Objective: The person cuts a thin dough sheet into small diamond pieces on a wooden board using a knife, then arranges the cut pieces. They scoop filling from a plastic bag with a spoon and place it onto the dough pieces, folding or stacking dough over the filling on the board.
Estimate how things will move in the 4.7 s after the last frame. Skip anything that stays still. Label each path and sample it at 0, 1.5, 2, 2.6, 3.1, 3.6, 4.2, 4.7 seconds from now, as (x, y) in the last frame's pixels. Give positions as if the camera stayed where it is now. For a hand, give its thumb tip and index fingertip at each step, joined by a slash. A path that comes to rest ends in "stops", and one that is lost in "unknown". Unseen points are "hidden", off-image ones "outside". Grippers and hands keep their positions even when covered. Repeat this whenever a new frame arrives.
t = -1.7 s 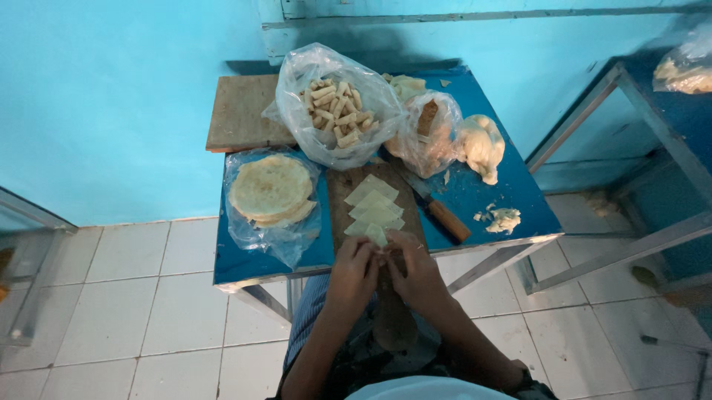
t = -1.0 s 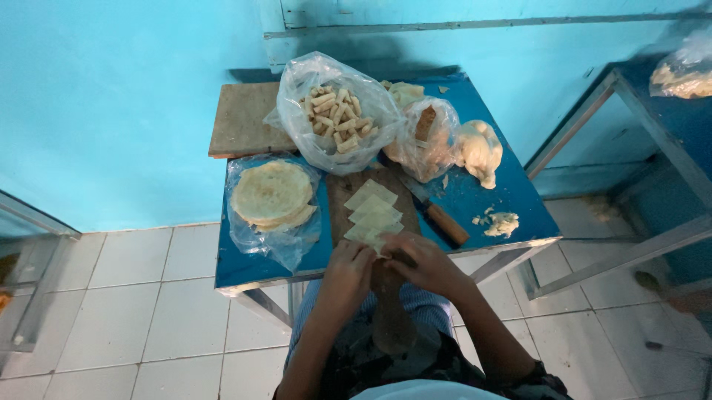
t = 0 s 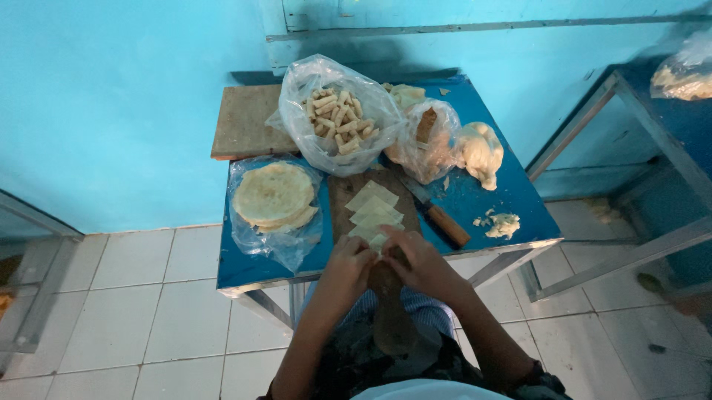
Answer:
left hand: (372, 263)/(375, 257) (371, 236)/(370, 219) (380, 244)/(368, 215) (381, 247)/(374, 235) (383, 259)/(378, 245) (375, 247)/(374, 235) (370, 242)/(355, 229) (367, 229)/(354, 210)
right hand: (387, 262)/(381, 225) (386, 249)/(383, 225) (391, 236)/(399, 205) (393, 250)/(400, 206) (396, 249)/(414, 213) (400, 242)/(400, 211) (437, 147)/(448, 128) (424, 140)/(435, 126)

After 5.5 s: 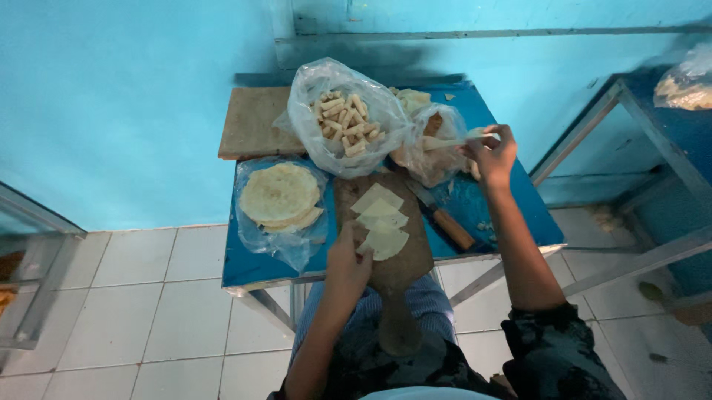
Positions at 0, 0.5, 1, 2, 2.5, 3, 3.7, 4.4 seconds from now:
white plastic spoon: (452, 141) (435, 198) (405, 249) hidden hidden hidden hidden hidden
left hand: (369, 248)/(360, 224) (366, 257)/(355, 232) (368, 253)/(353, 230) (381, 257)/(378, 248) (382, 261)/(383, 251) (381, 262)/(381, 249) (378, 265)/(383, 253) (377, 253)/(378, 247)
right hand: (471, 139)/(485, 131) (469, 193)/(476, 185) (430, 268)/(436, 266) (411, 242)/(417, 212) (396, 251)/(409, 217) (392, 262)/(396, 235) (397, 270)/(391, 248) (393, 254)/(396, 212)

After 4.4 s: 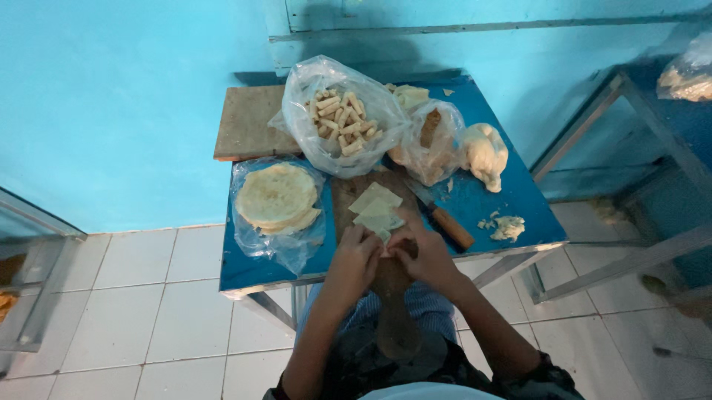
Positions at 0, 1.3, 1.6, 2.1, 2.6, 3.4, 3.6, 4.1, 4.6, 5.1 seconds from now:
left hand: (377, 253)/(378, 246) (371, 241)/(375, 239) (372, 238)/(376, 232) (368, 236)/(371, 229) (384, 237)/(377, 211) (379, 251)/(371, 234) (361, 232)/(352, 220) (371, 229)/(356, 218) (373, 226)/(365, 216) (364, 220)/(359, 203)
right hand: (393, 253)/(396, 211) (391, 240)/(388, 208) (386, 243)/(384, 212) (386, 238)/(380, 212) (392, 229)/(401, 188) (391, 246)/(398, 199) (405, 225)/(390, 183) (436, 146)/(445, 124) (425, 142)/(431, 127) (436, 136)/(453, 114)

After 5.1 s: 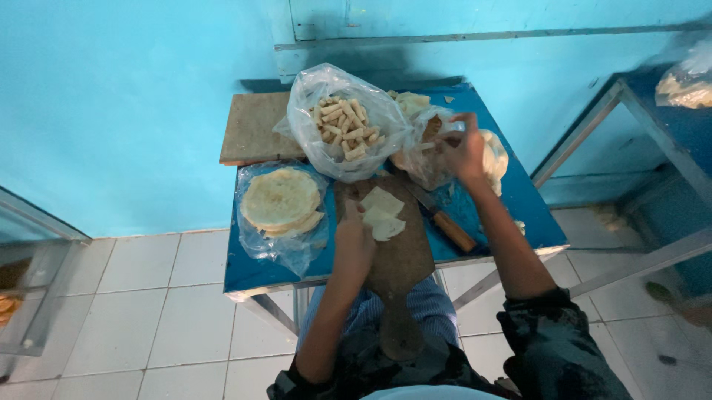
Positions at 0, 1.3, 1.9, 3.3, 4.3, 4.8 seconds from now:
thin pale dough piece: (384, 226) (381, 246) (378, 246) (375, 238) stops
white plastic spoon: (437, 142) (391, 252) hidden hidden hidden hidden
left hand: (366, 224)/(361, 208) (362, 248)/(349, 219) (364, 254)/(342, 219) (372, 258)/(374, 247) (364, 252)/(365, 239) (371, 257)/(373, 247)
right hand: (437, 142)/(454, 120) (425, 271)/(424, 264) (442, 181)/(452, 154) (385, 261)/(386, 232) (382, 249)/(375, 222) (383, 253)/(373, 226)

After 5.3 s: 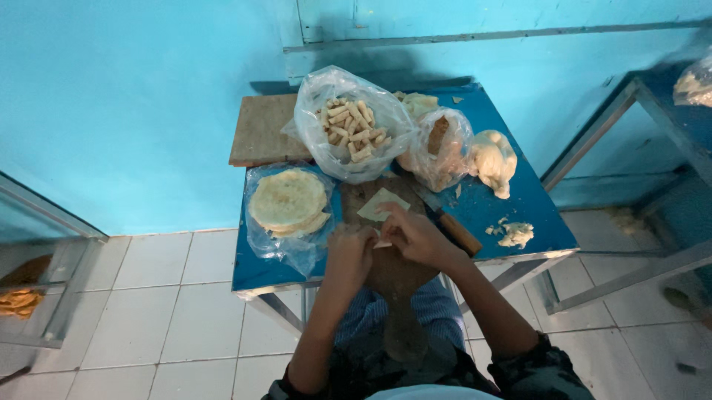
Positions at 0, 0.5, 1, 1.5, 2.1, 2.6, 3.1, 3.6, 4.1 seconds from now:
thin pale dough piece: (382, 241) (377, 231) (369, 226) (381, 228) hidden hidden hidden hidden hidden
white plastic spoon: hidden hidden hidden hidden hidden hidden (452, 143) (458, 156) (419, 203)
left hand: (371, 242)/(373, 240) (372, 245)/(369, 239) (357, 222)/(352, 207) (386, 235)/(364, 207) (375, 220)/(359, 207) (367, 215)/(357, 203) (373, 213)/(371, 202) (368, 211)/(356, 189) (367, 221)/(359, 200)
right hand: (390, 238)/(378, 207) (383, 238)/(375, 216) (377, 234)/(368, 207) (390, 234)/(383, 196) (442, 155)/(448, 133) (435, 138)/(439, 124) (461, 137)/(480, 124) (494, 154)/(510, 143) (453, 199)/(468, 185)

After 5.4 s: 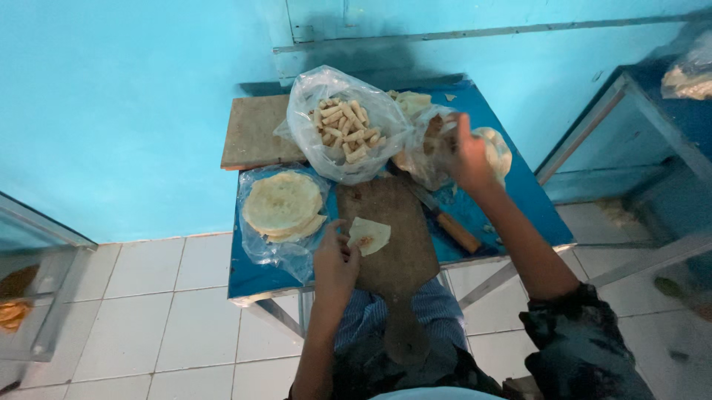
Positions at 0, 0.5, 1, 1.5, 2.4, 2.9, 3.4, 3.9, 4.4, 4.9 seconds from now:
white plastic spoon: hidden (457, 139) (395, 223) (390, 229) (449, 145) hidden hidden hidden hidden hidden
left hand: (355, 245)/(343, 221) (354, 246)/(342, 219) (354, 246)/(349, 223) (358, 244)/(358, 232) (359, 245)/(352, 222) (364, 248)/(363, 238) (368, 245)/(365, 229) (376, 259)/(371, 240) (365, 251)/(368, 239) (363, 252)/(366, 242)
right hand: (444, 144)/(453, 117) (486, 134)/(509, 118) (423, 218)/(436, 201) (414, 227)/(426, 215) (471, 149)/(487, 123) (389, 234)/(391, 205) (384, 239)/(380, 215) (386, 249)/(375, 217) (382, 247)/(377, 236) (379, 237)/(369, 207)

